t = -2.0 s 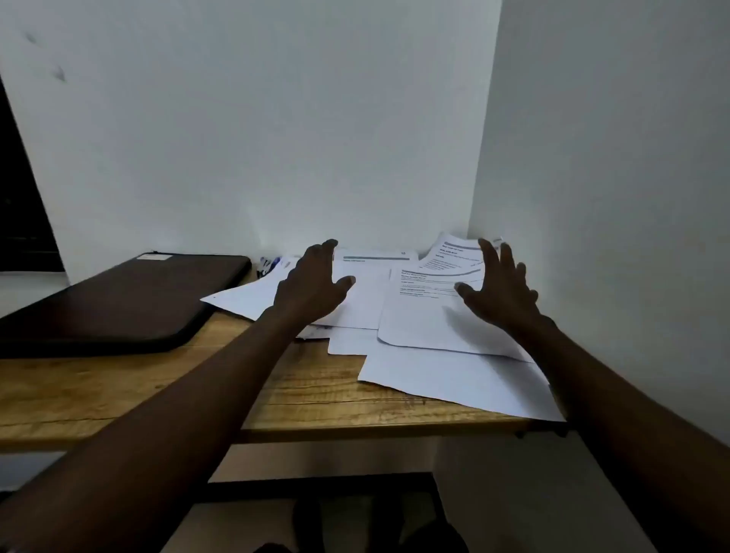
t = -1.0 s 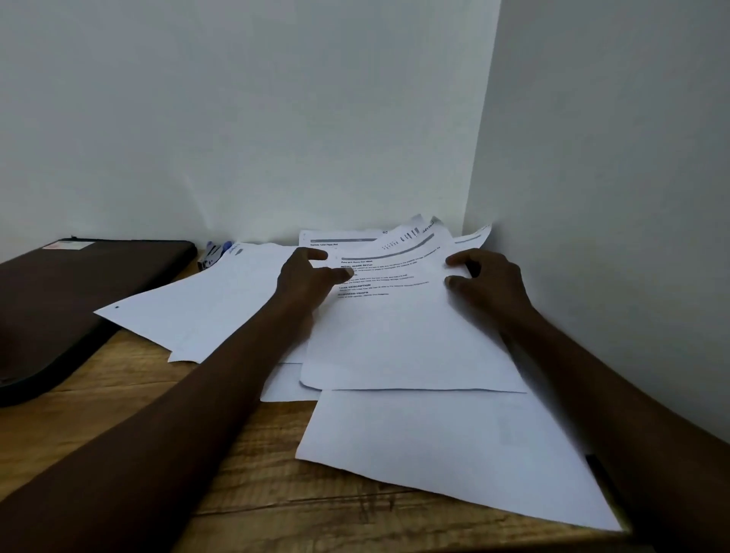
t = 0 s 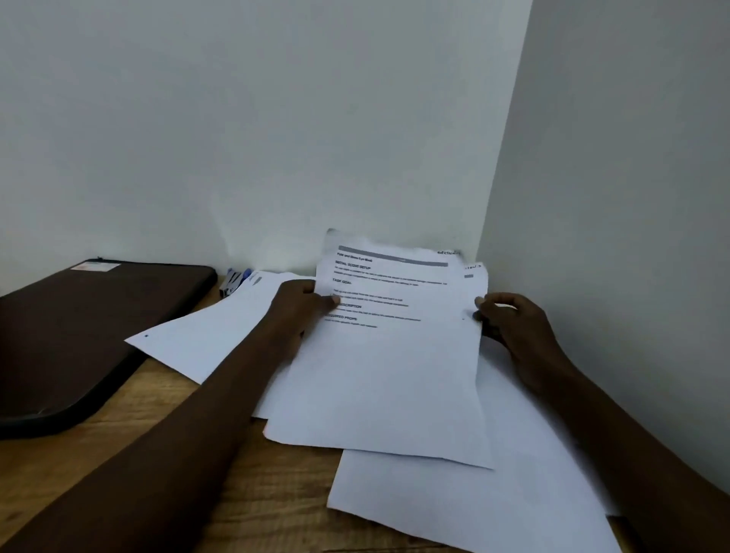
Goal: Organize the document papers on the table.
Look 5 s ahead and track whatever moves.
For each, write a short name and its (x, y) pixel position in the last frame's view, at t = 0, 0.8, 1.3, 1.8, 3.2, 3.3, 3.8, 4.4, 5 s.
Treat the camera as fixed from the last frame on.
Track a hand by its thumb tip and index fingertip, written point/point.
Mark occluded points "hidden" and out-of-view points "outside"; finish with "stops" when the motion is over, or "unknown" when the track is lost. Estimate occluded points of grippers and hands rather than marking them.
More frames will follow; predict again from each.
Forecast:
stack of printed papers: (388, 353) (375, 344) (350, 326) (344, 336) (288, 340) (279, 339) (281, 338) (284, 331) (257, 343)
printed text sheet: (473, 291) (444, 303) (520, 166) (367, 319) (289, 334) (280, 333) (282, 332) (286, 325) hidden
sheet with photos and QR code: hidden hidden hidden hidden hidden hidden (367, 274) (324, 215) (272, 310)
left hand: (339, 305)/(344, 299) (320, 300)/(320, 298) (293, 284)/(297, 283) (291, 267)/(304, 276) (246, 316)/(239, 313) (237, 319)/(234, 311) (233, 322)/(238, 309) (228, 322)/(254, 304) (235, 285)/(252, 286)
right hand: (473, 299)/(479, 300) (456, 306)/(451, 310) (594, 173)/(591, 184) (416, 298)/(415, 295) (371, 340)/(409, 295) (369, 328)/(412, 292) (365, 303)/(377, 302) (360, 242)/(371, 232) (328, 350)/(302, 352)

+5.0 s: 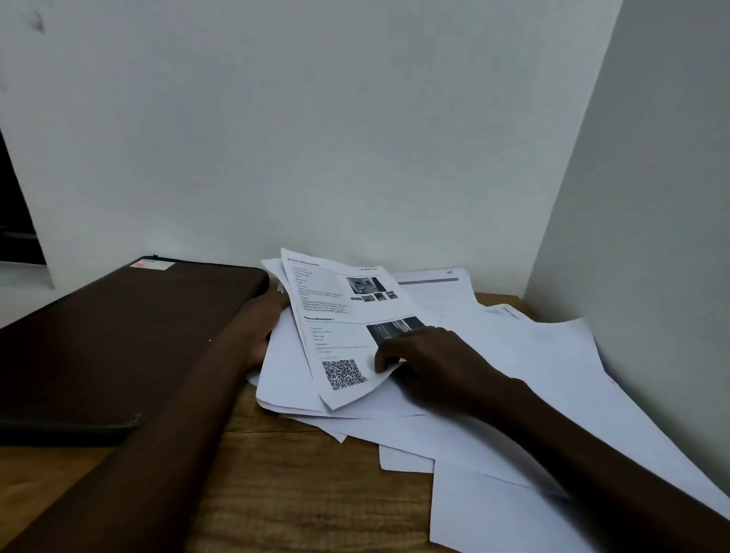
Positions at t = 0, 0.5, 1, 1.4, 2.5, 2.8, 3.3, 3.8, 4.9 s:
stack of printed papers: (325, 353) (336, 357) (341, 343) (359, 358) (354, 350) (354, 361) (357, 358) (361, 374) (351, 349)
sheet with photos and QR code: (348, 322) (355, 312) (346, 325) (353, 330) (343, 338) (310, 352) hidden hidden hidden
printed text sheet: hidden hidden hidden hidden (423, 318) (405, 354) (363, 353) (367, 364) (353, 343)
printed text sheet: hidden hidden hidden hidden hidden hidden (434, 291) (434, 295) (487, 75)
left hand: (301, 292)/(314, 293) (302, 278)/(322, 288) (326, 301)/(331, 304) (320, 305)/(316, 297) (317, 318)/(322, 293) (317, 320)/(323, 294) (310, 325)/(325, 308) (311, 335)/(322, 310) (298, 313)/(307, 300)
right hand: (405, 367)/(379, 367) (386, 365)/(372, 362) (332, 384)/(336, 371) (296, 247)/(331, 255) (460, 319)/(458, 310) (455, 321)/(453, 317) (428, 306)/(441, 295) (442, 294)/(480, 289) outside

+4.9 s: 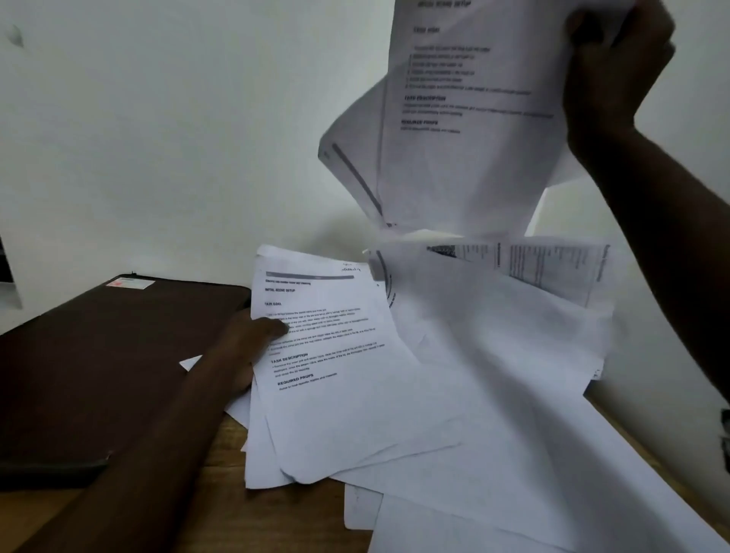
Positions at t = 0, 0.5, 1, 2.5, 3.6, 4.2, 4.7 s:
stack of printed papers: (340, 371) (329, 385) (335, 401) (320, 409) (366, 238) (356, 279) (300, 354)
printed text sheet: (342, 365) (323, 373) hidden hidden hidden hidden hidden
printed text sheet: (473, 103) (458, 280) (398, 389) hidden hidden hidden hidden
printed text sheet: (354, 154) (399, 386) (316, 470) (346, 315) (367, 225) (356, 279) (303, 352)
left hand: (286, 334)/(295, 320) (294, 323)/(307, 324) (318, 321)/(327, 312) (272, 314)/(282, 323) (324, 192)/(317, 170) (313, 258)/(304, 247) (246, 318)/(259, 315)
right hand: (584, 16)/(593, 23) (462, 185)/(475, 194) (408, 293)/(407, 292) (295, 370)/(264, 347) (433, 241)/(424, 236) (439, 293)/(456, 259) (431, 398)/(451, 356)

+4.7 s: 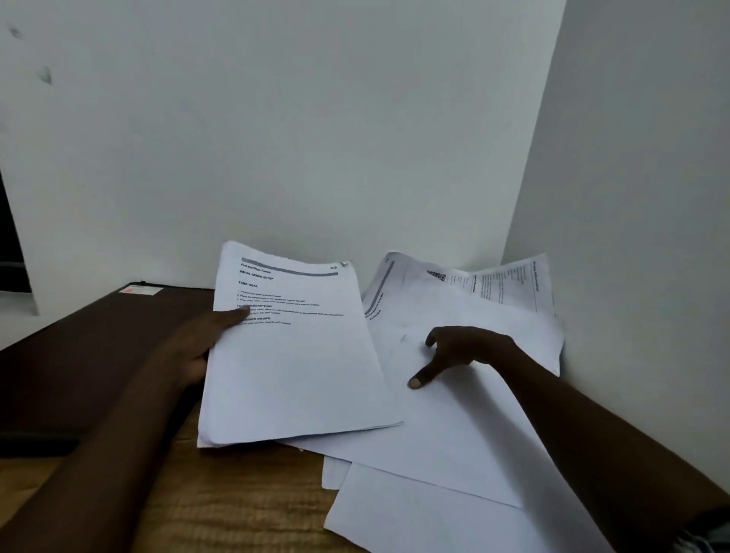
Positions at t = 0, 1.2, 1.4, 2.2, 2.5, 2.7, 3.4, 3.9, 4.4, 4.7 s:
stack of printed papers: (297, 348) (306, 350) (320, 359) (310, 352) (323, 354) (286, 359) (310, 361) (301, 372) (310, 378) (308, 392)
printed text sheet: (299, 345) (310, 344) (320, 353) hidden hidden hidden hidden hidden hidden hidden
printed text sheet: (433, 433) (438, 290) (374, 272) (303, 337) (320, 344) (285, 348) (300, 350) (270, 404) (299, 372) (298, 414)
printed text sheet: hidden hidden hidden hidden hidden (376, 341) (397, 281) (332, 327) (299, 296) (298, 346)
left hand: (248, 315)/(260, 313) (255, 327)/(267, 317) (262, 328)/(273, 323) (268, 338)/(279, 321) (281, 323)/(296, 317) (237, 328)/(246, 326) (257, 330)/(271, 322) (261, 309)/(270, 315) (242, 326)/(258, 330) (215, 337)/(225, 347)
right hand: (411, 384)/(432, 349) (490, 232)/(484, 229) (371, 290)/(366, 289) (331, 314)/(346, 304) (367, 311)/(362, 329) (387, 319)/(414, 305) (435, 227)/(432, 201) (287, 368)/(262, 336) (354, 297)/(340, 289) (367, 360)/(369, 366)

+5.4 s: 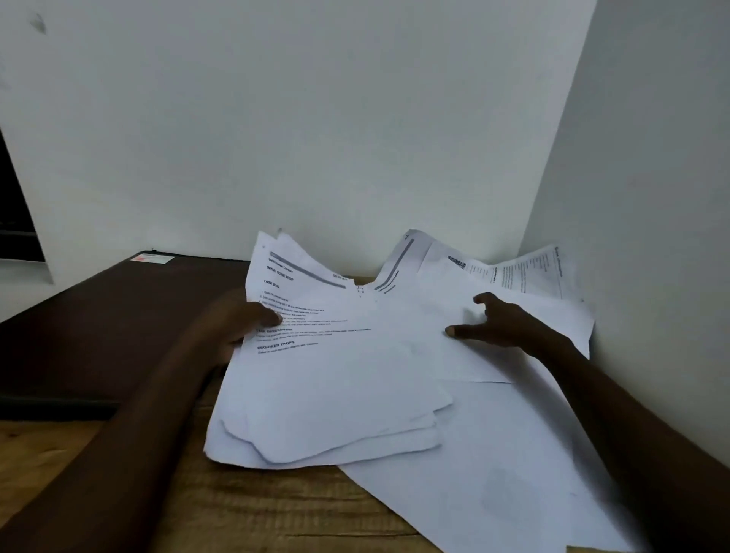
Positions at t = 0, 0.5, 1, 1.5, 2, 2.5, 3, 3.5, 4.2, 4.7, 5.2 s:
stack of printed papers: (325, 359) (344, 353) (357, 363) (354, 357) (361, 347) (339, 354) (346, 355) (349, 356) (337, 348) (345, 348) (340, 359)
printed text sheet: (331, 353) (345, 348) (357, 352) (359, 346) (362, 341) (301, 396) hidden hidden hidden hidden hidden
photo sheet with handwritten label: (513, 276) (513, 276) (475, 258) (498, 244) (525, 196) (426, 336) (426, 333) (435, 337) (420, 368) (502, 274) (354, 342)
printed text sheet: (405, 260) (405, 260) (405, 260) (415, 226) (411, 152) (337, 261) (346, 256) (350, 260) (338, 270) (351, 341) hidden
left hand: (275, 327)/(289, 311) (292, 315)/(301, 298) (312, 312)/(309, 290) (308, 309)/(314, 286) (310, 299)/(320, 296) (300, 287)/(311, 290) (318, 280)/(313, 288) (308, 294)/(313, 287) (286, 282)/(292, 282) (286, 284)/(296, 283) (285, 282)/(298, 296)
right hand: (447, 329)/(474, 300) (515, 295)/(517, 260) (491, 276)/(501, 260) (491, 220)/(499, 213) (514, 187)/(528, 200) (428, 320)/(436, 321) (421, 301)/(444, 318) (429, 316)/(444, 324) (437, 335)/(432, 326) (506, 282)/(497, 279) (308, 326)/(298, 332)

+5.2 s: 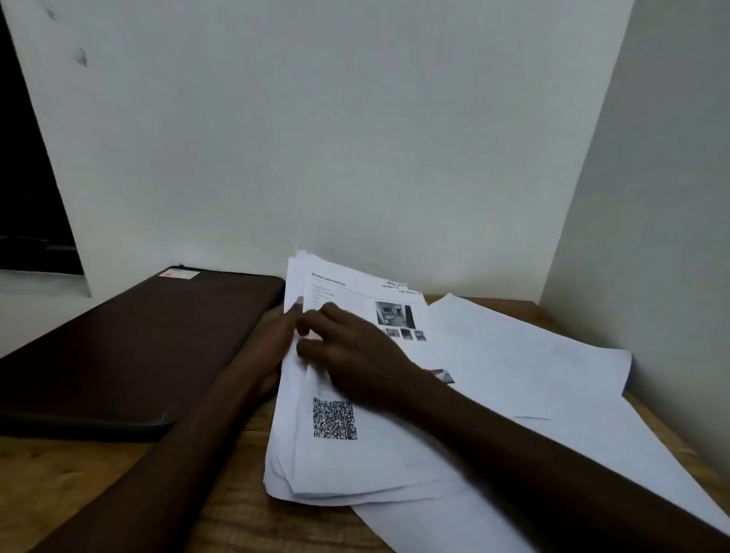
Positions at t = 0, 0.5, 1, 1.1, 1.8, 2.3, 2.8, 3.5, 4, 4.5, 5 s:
stack of printed papers: (359, 382) (370, 377) (373, 386) (375, 384) (363, 365) (367, 368) (363, 363) (315, 244) (270, 256) (274, 247) (345, 330)
photo sheet with handwritten label: (371, 371) (370, 366) (375, 375) (375, 375) (340, 410) (339, 396) hidden hidden hidden hidden hidden
sheet with photos and QR code: (530, 353) (530, 353) (527, 352) (530, 356) (388, 323) (398, 320) (367, 351) (316, 237) (253, 253) (233, 253) (326, 320)
sheet with photos and QR code: hidden hidden hidden hidden hidden hidden (484, 362) (484, 362) (484, 362) (449, 338) (505, 210)
left hand: (304, 301)/(316, 316) (308, 320)/(315, 311) (309, 326)/(322, 316) (311, 325)/(324, 317) (300, 309)/(307, 304) (309, 301)/(326, 297) (310, 328)/(320, 302) (271, 265)/(272, 250) (239, 281)/(252, 271) (239, 274)/(269, 265) (299, 310)/(315, 300)
right hand: (325, 348)/(316, 354) (438, 307)/(449, 274) (526, 340)/(562, 337) (522, 338)/(561, 328) (371, 368)/(363, 354) (372, 372)/(361, 346) (344, 341)/(357, 320) (411, 257)/(430, 231) (383, 411)/(395, 339) (454, 323)/(441, 296) (519, 245)/(500, 250)

